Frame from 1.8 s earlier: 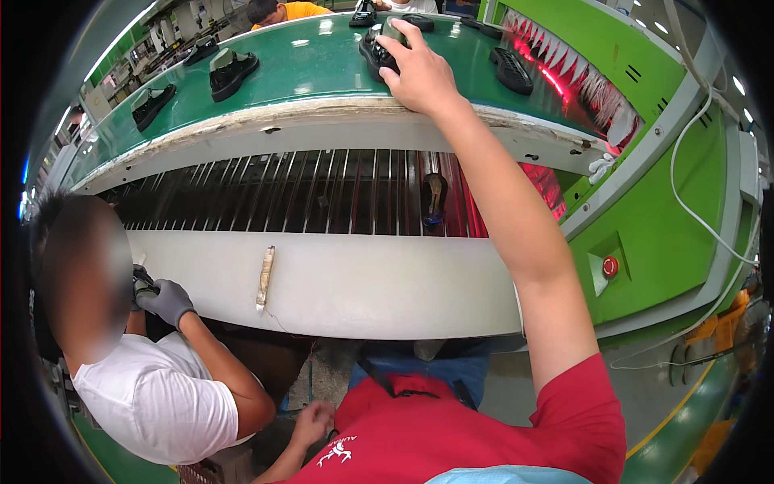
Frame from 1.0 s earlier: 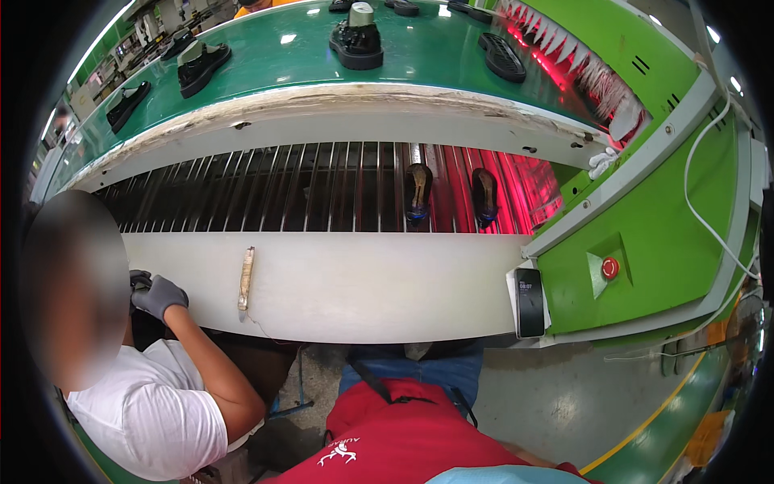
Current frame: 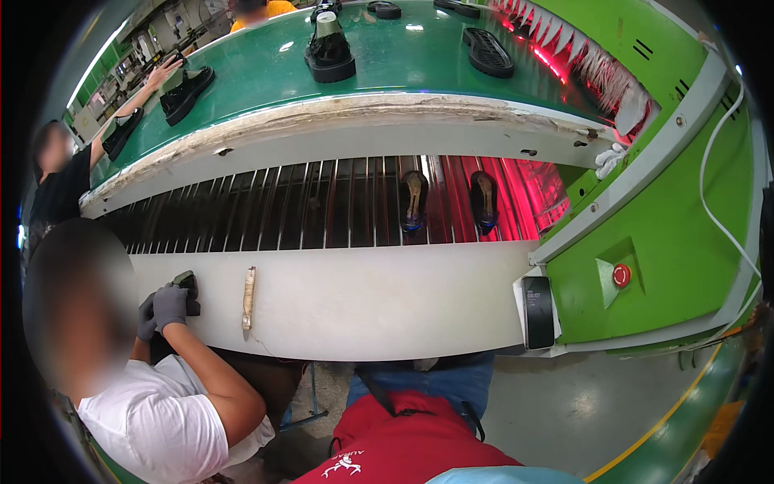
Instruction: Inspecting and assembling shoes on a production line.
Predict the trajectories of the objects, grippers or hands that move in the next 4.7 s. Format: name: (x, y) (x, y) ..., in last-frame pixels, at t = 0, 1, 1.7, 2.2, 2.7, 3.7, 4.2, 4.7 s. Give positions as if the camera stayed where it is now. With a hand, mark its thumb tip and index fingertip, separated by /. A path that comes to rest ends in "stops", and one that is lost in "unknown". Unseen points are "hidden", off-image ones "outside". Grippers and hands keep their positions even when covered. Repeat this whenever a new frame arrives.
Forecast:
black rubber lug sole: hidden hidden hidden hidden (545, 47) (414, 299) (387, 288) (385, 291)
left hand: (227, 322)/(217, 313) (293, 416)/(287, 406) (336, 452)/(339, 433) (332, 434)/(338, 406) (361, 393)/(355, 374) (409, 298)/(403, 286) (365, 242)/(371, 244) (338, 238)/(367, 247)
right hand: (470, 441)/(467, 442) (475, 447)/(472, 447) (512, 371)/(502, 364) (566, 83)/(594, 79) (579, 61)/(587, 55) (431, 295)/(435, 283) (443, 210)/(468, 186) (476, 187)/(486, 180)

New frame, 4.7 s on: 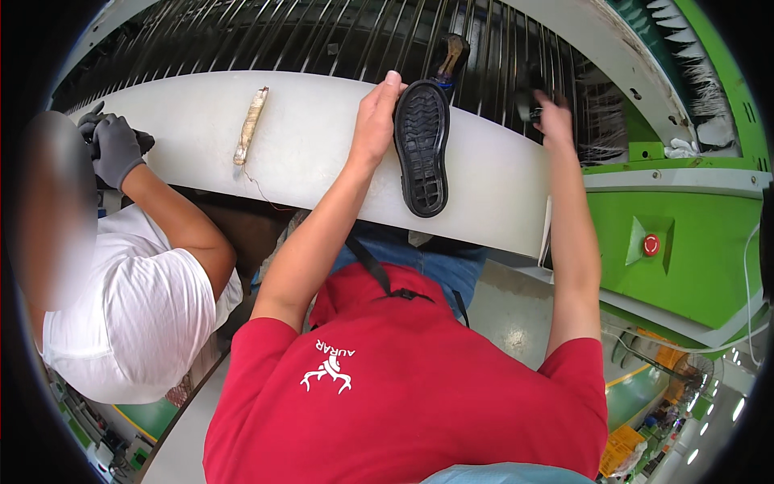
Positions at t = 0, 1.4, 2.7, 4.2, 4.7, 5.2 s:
black rubber lug sole: (422, 149) (450, 154) (451, 155) (501, 165) (486, 169) (475, 167)
glossy black buckle shoe upper on a green last: (530, 97) (455, 222) (454, 224) (520, 216) (512, 212) (510, 205)
left hand: (390, 73)/(415, 95) (480, 203)/(481, 135) (483, 197)/(480, 137) (478, 206)/(488, 165) (472, 205)/(479, 171) (470, 195)/(470, 171)
right hand: (536, 88)/(543, 86) (416, 265)/(471, 210) (419, 263)/(471, 207) (506, 256)/(518, 209) (507, 248)/(512, 206) (504, 241)/(509, 195)

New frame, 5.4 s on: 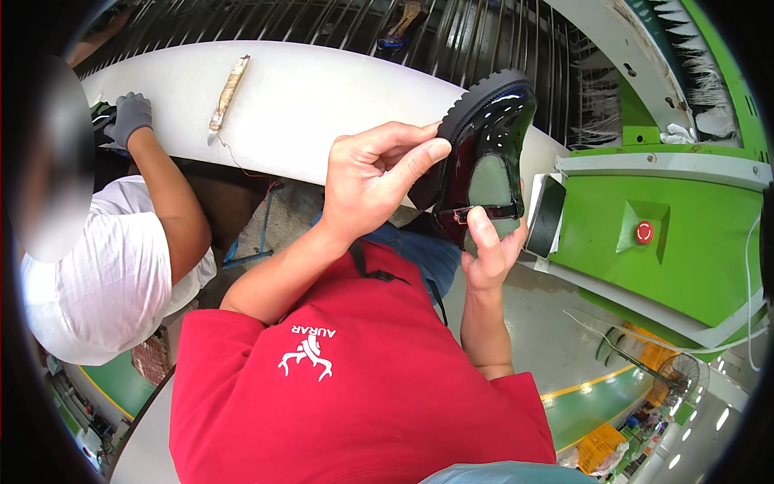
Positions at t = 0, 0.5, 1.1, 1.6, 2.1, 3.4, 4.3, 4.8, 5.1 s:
black rubber lug sole: (449, 128) (410, 142) (386, 170) (404, 198) (421, 154) (375, 206) (487, 168) (475, 147) (477, 151)
glossy black buckle shoe upper on a green last: (486, 169) (454, 167) (355, 219) (368, 230) (379, 183) (439, 187) (452, 148) (426, 153) (427, 156)
left hand: (435, 150)/(440, 131) (406, 122)/(411, 112) (296, 132)/(343, 135) (315, 132)/(362, 147) (321, 82)/(356, 83) (346, 125)/(414, 66) (452, 186)/(458, 96) (447, 190)/(434, 120) (446, 195)/(435, 124)
right hand: (474, 214)/(491, 162) (439, 220)/(475, 155) (399, 202)/(430, 151) (406, 185)/(408, 172) (371, 244)/(418, 188) (489, 253)/(490, 180) (487, 144)/(495, 93) (510, 119)/(447, 103) (503, 127)/(452, 112)

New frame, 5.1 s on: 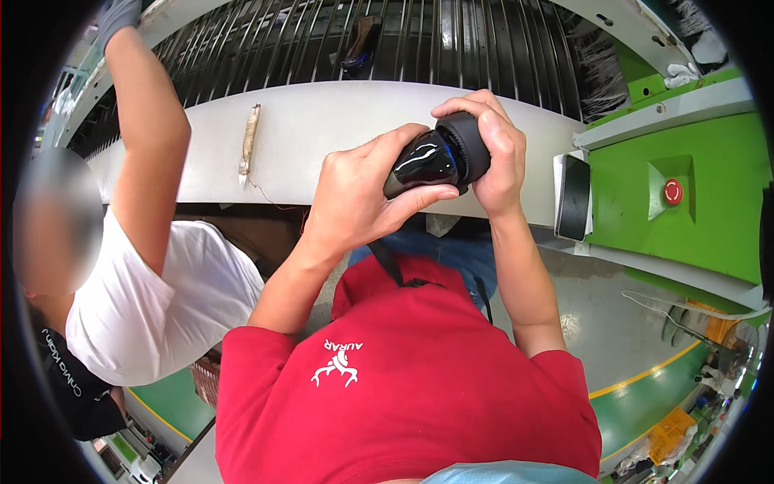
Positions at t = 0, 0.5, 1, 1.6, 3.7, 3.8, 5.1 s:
black rubber lug sole: (469, 146) (469, 147) (472, 151) (481, 174) (445, 198) (446, 196) (481, 171)
glossy black buckle shoe upper on a green last: (423, 163) (427, 162) (432, 164) (452, 192) (438, 172) (439, 171) (459, 152)
left hand: (451, 196)/(424, 132) (455, 196)/(427, 130) (456, 199)/(431, 130) (464, 230)/(445, 156) (433, 203)/(438, 138) (437, 201)/(439, 135) (472, 203)/(468, 147)
right hand: (485, 117)/(438, 116) (485, 122)/(440, 113) (489, 122)/(442, 117) (492, 165)/(458, 140) (455, 203)/(467, 154) (455, 203)/(467, 155) (459, 221)/(507, 132)

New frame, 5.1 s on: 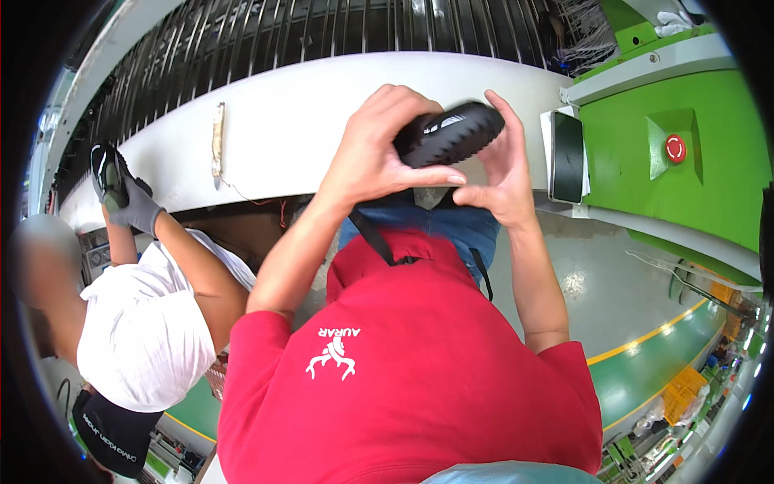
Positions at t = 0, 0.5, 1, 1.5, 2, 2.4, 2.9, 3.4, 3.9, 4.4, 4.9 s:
black rubber lug sole: (457, 143) (404, 140) (408, 136) (407, 142) (403, 149) (404, 149) (425, 162) (423, 176) (395, 180) hidden hidden
glossy black buckle shoe upper on a green last: (429, 125) (410, 113) (415, 110) (414, 115) (407, 119) (413, 118) (366, 158) (377, 163) (401, 137) hidden hidden
left hand: (451, 178)/(440, 118) (390, 154)/(366, 93) (407, 149)/(375, 94) (405, 152)/(376, 98) (399, 161)/(373, 108) (404, 164)/(376, 107) (432, 182)/(350, 116) (440, 185)/(353, 135) (413, 182)/(347, 91) (369, 153)/(349, 135) (374, 148)/(357, 132)
right hand: (438, 200)/(481, 96) (433, 151)/(444, 77) (423, 152)/(442, 74) (421, 161)/(443, 81) (420, 147)/(443, 88) (434, 149)/(460, 82) (413, 203)/(398, 119) (406, 202)/(413, 99) (408, 159)/(416, 111) unknown

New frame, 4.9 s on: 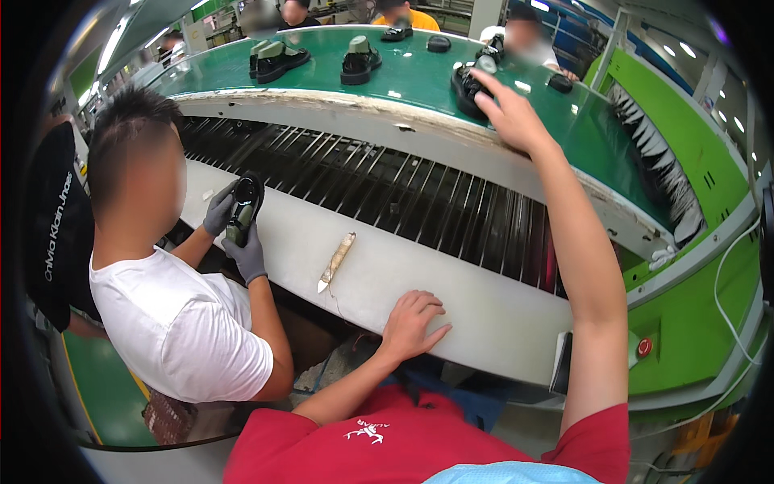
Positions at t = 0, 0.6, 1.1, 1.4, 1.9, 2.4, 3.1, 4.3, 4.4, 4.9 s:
left hand: (445, 326)/(439, 311) outside outside (440, 33)/(409, 21) (448, 88)/(429, 83) (433, 79)/(407, 92) (430, 80)/(411, 89) (323, 10)/(287, 15) (328, 4)/outside (401, 63)/(370, 52)
right hand: (476, 97)/(472, 70) (541, 126)/(546, 115) (538, 123)/(542, 115) (530, 131)/(541, 118) (535, 137)/(543, 129) (537, 135)/(543, 129) (540, 133)/(548, 131) (528, 127)/(533, 125) (533, 134)/(539, 134) (525, 131)/(530, 128)

